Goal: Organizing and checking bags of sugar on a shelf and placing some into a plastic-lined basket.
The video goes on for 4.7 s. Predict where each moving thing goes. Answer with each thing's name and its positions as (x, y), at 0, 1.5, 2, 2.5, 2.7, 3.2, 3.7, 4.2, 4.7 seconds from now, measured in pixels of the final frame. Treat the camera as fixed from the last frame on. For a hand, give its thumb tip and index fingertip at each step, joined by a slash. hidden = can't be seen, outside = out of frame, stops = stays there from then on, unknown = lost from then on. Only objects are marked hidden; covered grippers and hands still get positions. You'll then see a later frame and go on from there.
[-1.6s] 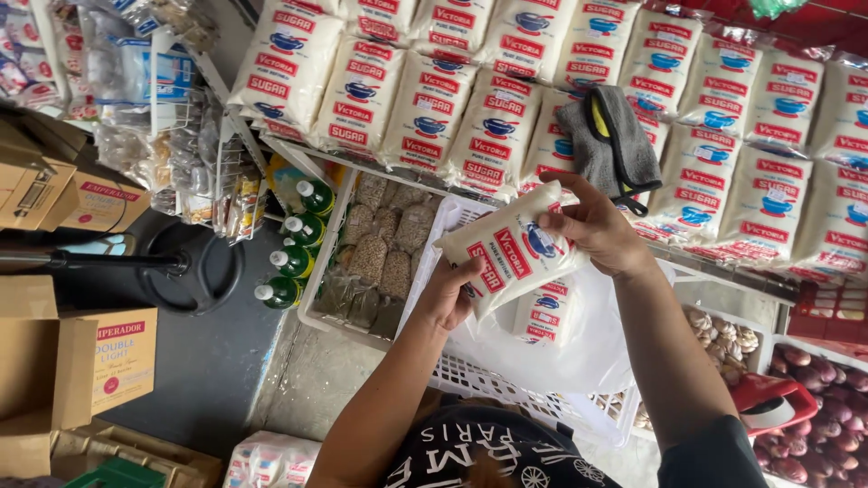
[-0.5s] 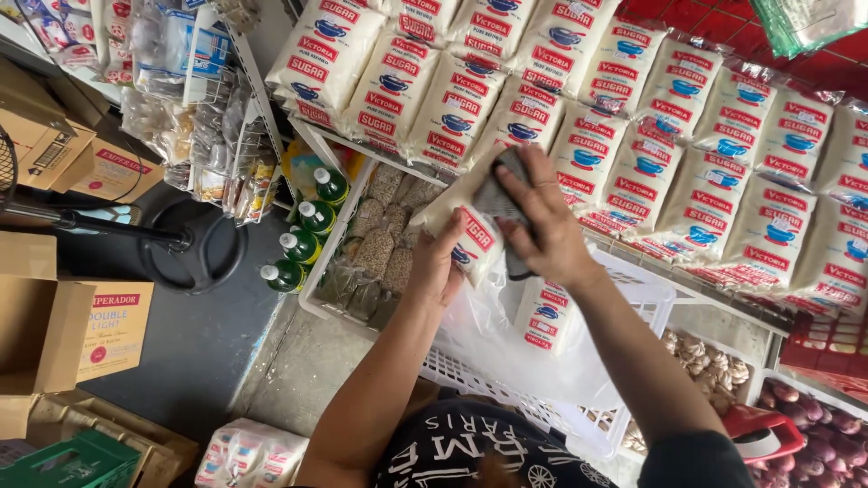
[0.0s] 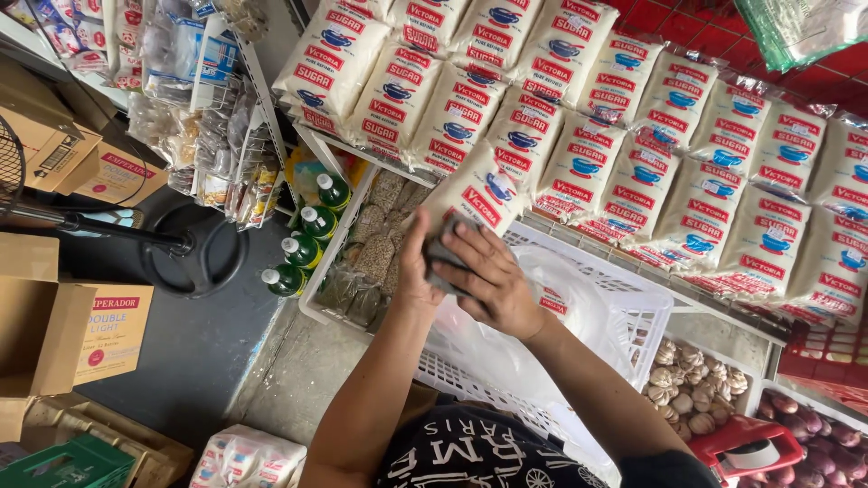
Victoria sugar bag: (475, 203) (459, 248) (440, 209) (426, 213) (426, 196) (495, 194) (441, 206) (397, 101) (396, 89)
gray cloth with yellow patch: (450, 258) (487, 222) (445, 272) (586, 151) (597, 156) stops
left hand: (416, 213)/(456, 203) (415, 240)/(454, 223) (361, 220)/(435, 202) (351, 223)/(410, 187) (425, 233)/(416, 166) (441, 228)/(418, 196) (427, 222)/(428, 204) (394, 107)/(388, 103) (390, 82)/(381, 81)
right hand: (465, 285)/(442, 256) (509, 214)/(504, 167) (450, 303)/(441, 288) (547, 147)/(559, 111) (514, 178)/(500, 138) (553, 180)/(501, 151) (540, 170)/(519, 145) (515, 193)/(500, 173) (520, 193)/(505, 174)

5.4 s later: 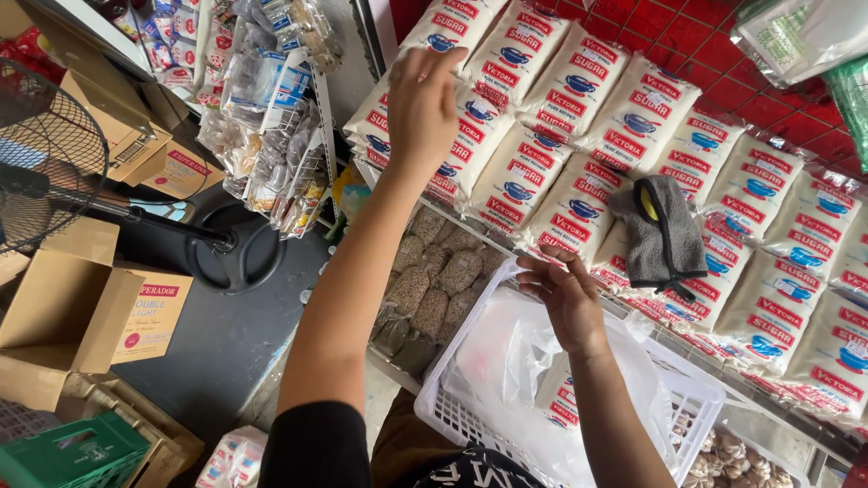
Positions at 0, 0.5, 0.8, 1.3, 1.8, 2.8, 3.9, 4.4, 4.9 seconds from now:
Victoria sugar bag: (563, 396) (563, 396) (563, 396) (563, 396) (563, 396) (563, 396) (565, 340) (533, 326) (535, 327)
gray cloth with yellow patch: (660, 232) (660, 232) (660, 232) (660, 232) (660, 232) (660, 232) (660, 232) (648, 206) (564, 274)
translucent white plastic bag: (540, 380) (540, 380) (540, 380) (546, 385) (552, 386) (555, 390) (603, 469) stops
left hand: (444, 73)/(455, 45) (492, 130)/(491, 92) (494, 130)/(500, 96) (576, 294)/(608, 265) (548, 370)/(583, 348) (513, 380)/(499, 378) (567, 309)/(588, 299) (517, 284)/(552, 276) (509, 291)/(544, 291)
right hand: (559, 267)/(547, 250) (551, 282)/(537, 266) (551, 283)/(536, 268) (579, 295)/(571, 288) (580, 362)/(576, 358) (538, 405)/(534, 404) (641, 315)/(637, 306) (629, 224)/(645, 188) (559, 279)/(553, 247)

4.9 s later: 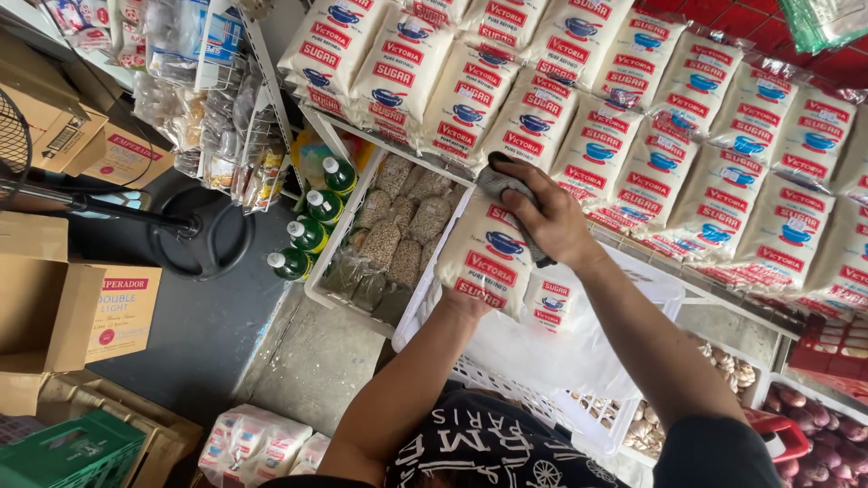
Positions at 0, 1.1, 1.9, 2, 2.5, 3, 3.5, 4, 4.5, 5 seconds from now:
Victoria sugar bag: (491, 255) (537, 240) (522, 267) (511, 266) (498, 259) (467, 215) (463, 208) (520, 209) (541, 204) (541, 215)
gray cloth with yellow patch: (513, 198) (542, 286) (611, 197) (630, 187) (527, 193) (487, 279) (629, 148) (650, 167) stops
left hand: (461, 224)/(494, 218) (461, 213)/(491, 190) (436, 215)/(488, 196) (433, 223)/(499, 206) (462, 226)/(512, 210) (426, 205)/(470, 178) (417, 196)/(464, 166) (500, 200)/(510, 145) (509, 251)/(509, 224) (503, 257)/(496, 243)
right hand: (504, 201)/(496, 172) (561, 240)/(526, 229) (645, 224)/(605, 180) (669, 205)/(670, 151) (534, 214)/(529, 173) (493, 316)/(479, 309) (611, 153)/(616, 115) (559, 184)/(502, 157) (588, 203)/(533, 172) (620, 194)/(579, 160)

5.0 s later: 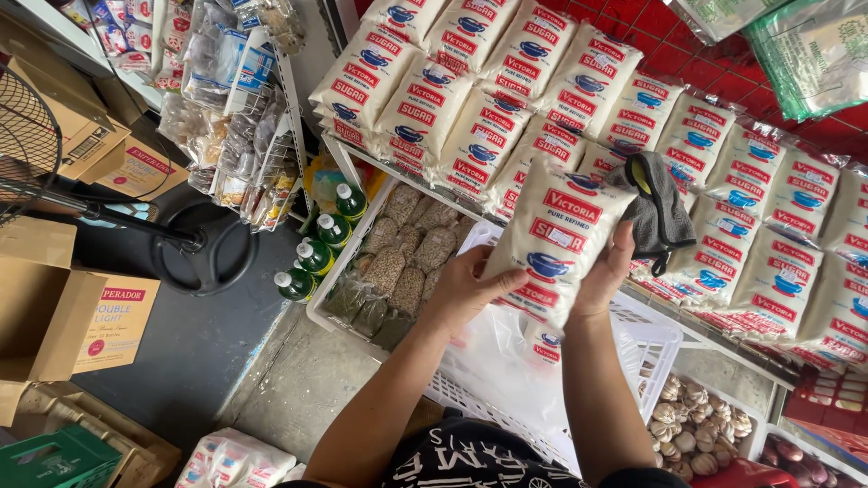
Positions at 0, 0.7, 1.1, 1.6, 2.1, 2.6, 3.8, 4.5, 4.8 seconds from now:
Victoria sugar bag: (556, 241) (494, 235) (494, 127) (498, 123) (493, 127) (505, 132) stops
translucent white plastic bag: (522, 363) (522, 363) (522, 363) (522, 363) (522, 363) (522, 363) (522, 363) (522, 363) (542, 331)
left hand: (522, 277)/(512, 265) (480, 251)/(467, 226) (489, 141)/(454, 125) (495, 129)/(459, 123) (492, 135)/(480, 123) (515, 84)/(513, 40) (526, 132)/(511, 85) (534, 352)/(547, 330) (517, 353)/(520, 335)
right hand: (634, 226)/(596, 193) (557, 216)/(542, 203) (588, 239)/(581, 222) (619, 256)/(612, 238) (598, 255)/(588, 238) (582, 262)/(574, 243) (578, 284)/(564, 270) (570, 344)/(566, 336) (552, 341)/(549, 334)

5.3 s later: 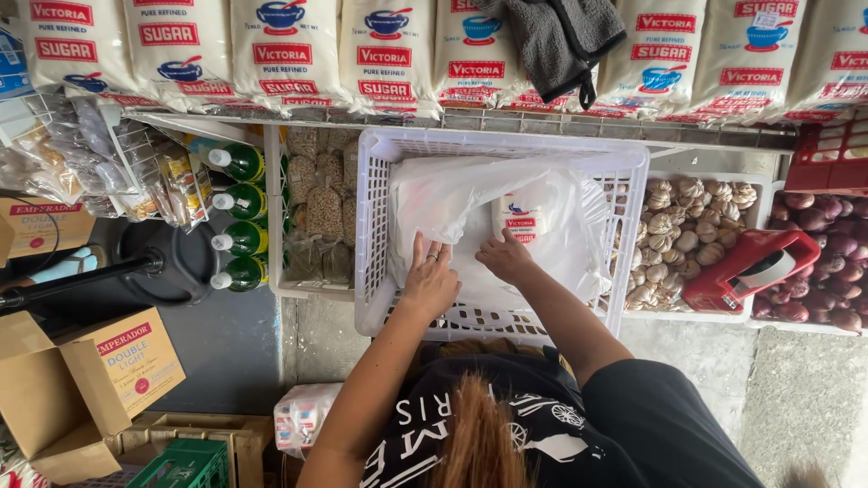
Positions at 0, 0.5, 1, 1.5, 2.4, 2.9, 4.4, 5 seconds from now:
Victoria sugar bag: (517, 220) (517, 220) (489, 230) (458, 259) (386, 226) (401, 227) (392, 206) (410, 204)
gray cloth with yellow patch: (563, 34) (563, 34) (563, 34) (563, 34) (476, 60) (337, 239) (449, 201) (330, 212)
translucent white plastic bag: (495, 230) (502, 230) (481, 288) stops
left hand: (460, 284)/(446, 281) (455, 281)/(444, 281) (468, 250)/(466, 237) (425, 243)/(438, 203) (299, 251)/(344, 236) (315, 210)/(339, 158) (295, 205)/(345, 162) (314, 219)/(354, 178)
right hand: (490, 262)/(483, 257) (509, 249)/(508, 251) (514, 237)/(506, 225) (505, 269)/(496, 243) (448, 29)/outside (304, 276)/(252, 245) (454, 190)/(459, 129) (339, 222)/(280, 179)

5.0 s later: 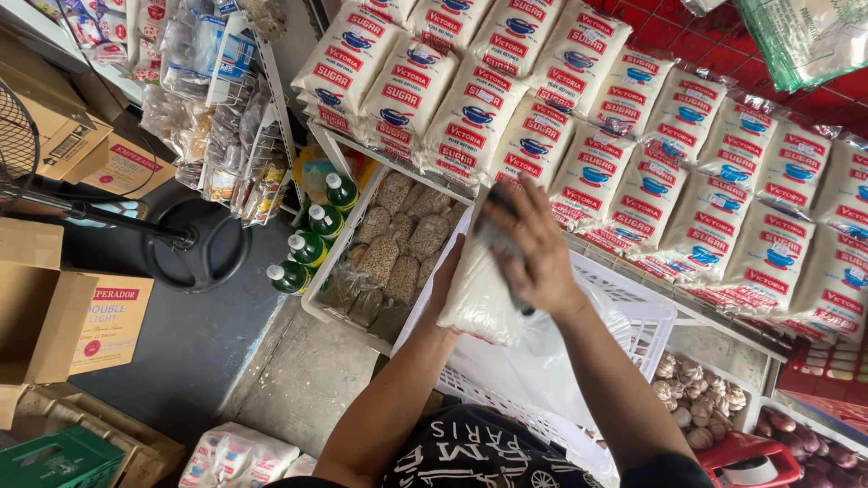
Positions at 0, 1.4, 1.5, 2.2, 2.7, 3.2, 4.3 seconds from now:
Victoria sugar bag: (486, 278) (490, 245) (521, 255) (528, 287) (507, 308) (524, 240) (523, 149)
gray cloth with yellow patch: (505, 233) (655, 187) stops
left hand: (444, 249)/(485, 234) (469, 212)/(493, 189) (484, 213)/(498, 187) (493, 225)/(491, 209) (496, 264)/(500, 264) (477, 236)/(481, 237) (511, 192)/(508, 180)
right hand: (496, 245)/(486, 204) (548, 232)/(528, 189) (565, 227)/(523, 198) (574, 265)/(520, 242) (550, 278)/(501, 273) (566, 222)/(559, 209) (533, 106)/(541, 87)

